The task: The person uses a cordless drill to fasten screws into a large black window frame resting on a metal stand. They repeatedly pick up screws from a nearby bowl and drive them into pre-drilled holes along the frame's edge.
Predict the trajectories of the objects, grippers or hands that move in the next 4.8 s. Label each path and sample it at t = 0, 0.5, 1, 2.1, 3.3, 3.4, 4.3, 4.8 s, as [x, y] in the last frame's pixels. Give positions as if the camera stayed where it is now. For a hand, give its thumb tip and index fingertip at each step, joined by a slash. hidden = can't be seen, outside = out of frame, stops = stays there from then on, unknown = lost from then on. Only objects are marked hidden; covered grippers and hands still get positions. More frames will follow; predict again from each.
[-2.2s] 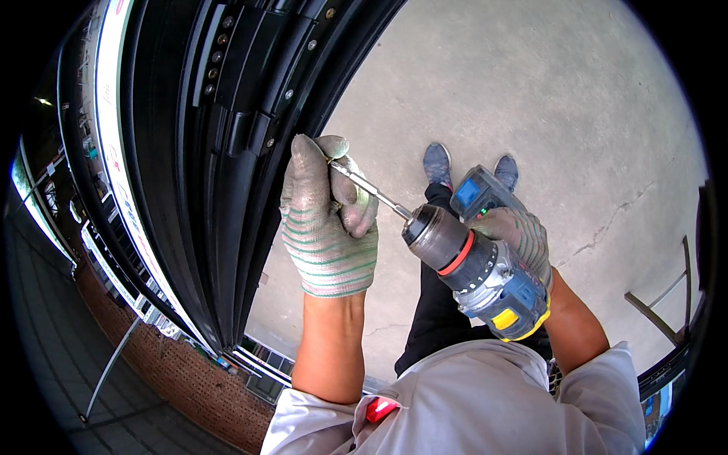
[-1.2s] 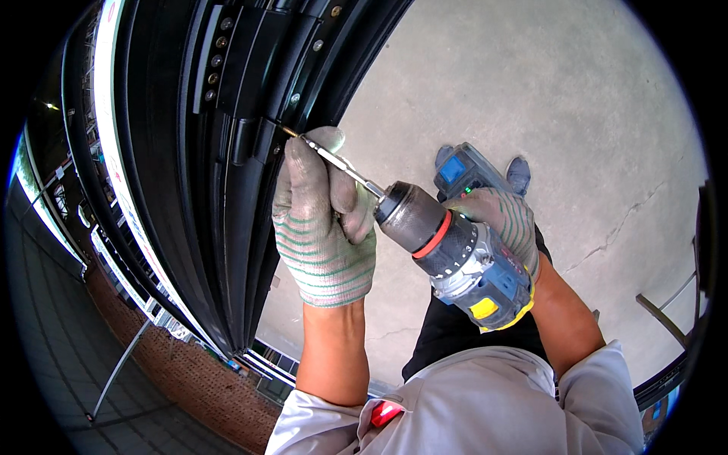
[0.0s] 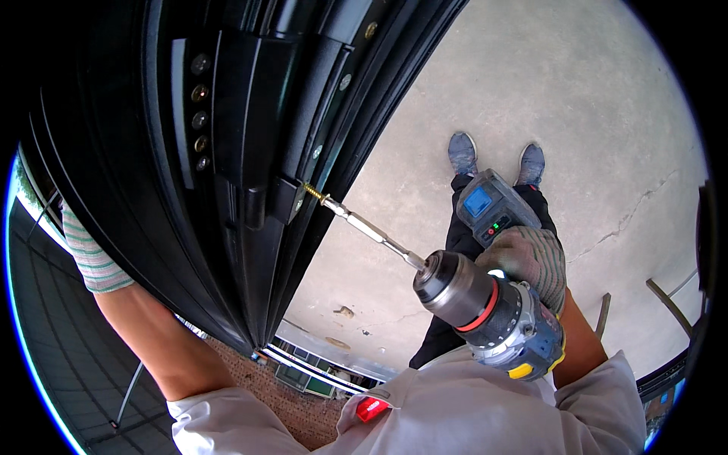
blue and yellow cordless drill: [496, 305] [491, 302] [493, 300] [483, 283] [523, 347] [502, 366] [464, 454] [398, 449]
brass screw: [314, 192] [309, 188] [304, 186] [306, 166] hidden hidden hidden hidden
handful of brass screws: hidden hidden hidden hidden hidden hidden [365, 402] [293, 408]
left hand: [81, 161]/[96, 137] [82, 157]/[100, 133] [87, 154]/[106, 130] [102, 134]/[125, 114] [137, 252]/[158, 244] [204, 276]/[229, 277] [346, 392]/[366, 396] [266, 401]/[282, 400]
right hand: [479, 285]/[472, 272] [479, 269]/[473, 255] [478, 275]/[476, 257] [486, 249]/[486, 232] [518, 362]/[515, 331] [502, 382]/[499, 355] outside/[459, 444] [394, 446]/[389, 445]

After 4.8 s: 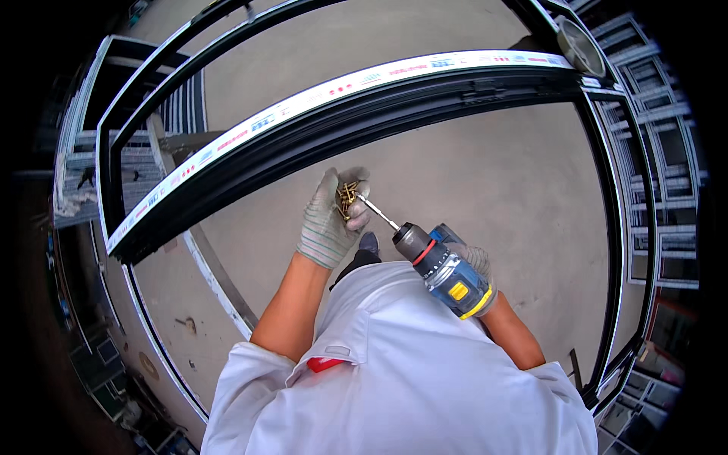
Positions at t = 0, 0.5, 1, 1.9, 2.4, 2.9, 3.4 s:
blue and yellow cordless drill: [444, 268] [427, 260] [436, 261] [468, 245] [468, 241] [454, 247] [499, 359]
handful of brass screws: [347, 198] [325, 211] [330, 239] [361, 258] [346, 284] [345, 354] hidden
left hand: [331, 171]/[363, 173] [299, 185]/[339, 182] [297, 216]/[336, 206] [321, 239]/[364, 225] [297, 266]/[352, 254] [280, 368]/[338, 322] outside
right hand: [427, 282]/[432, 267] [417, 277]/[414, 253] [431, 279]/[423, 258] [471, 266]/[458, 247] [471, 269]/[450, 249] [458, 272]/[433, 264] [509, 358]/[492, 377]

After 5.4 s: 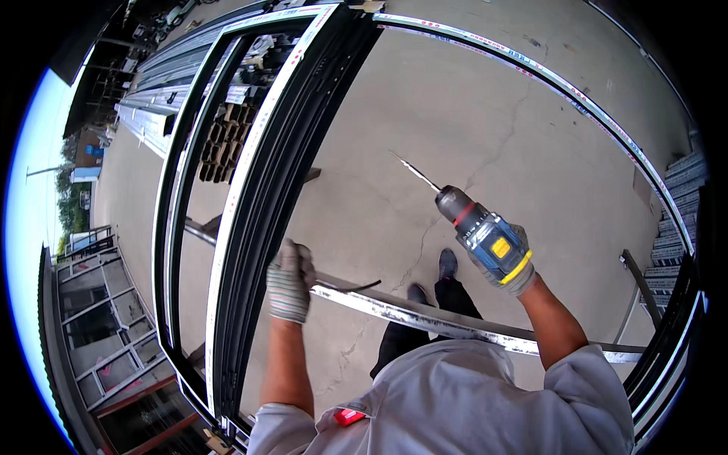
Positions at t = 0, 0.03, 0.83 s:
blue and yellow cordless drill: [481, 233] [477, 225] [426, 133]
brass screw: [397, 157] [392, 150] [357, 82]
left hand: [293, 243]/[307, 262] [280, 229]/[295, 247] [263, 57]/[269, 66]
right hand: [472, 250]/[466, 238] [470, 237]/[462, 225] [413, 150]/[414, 126]

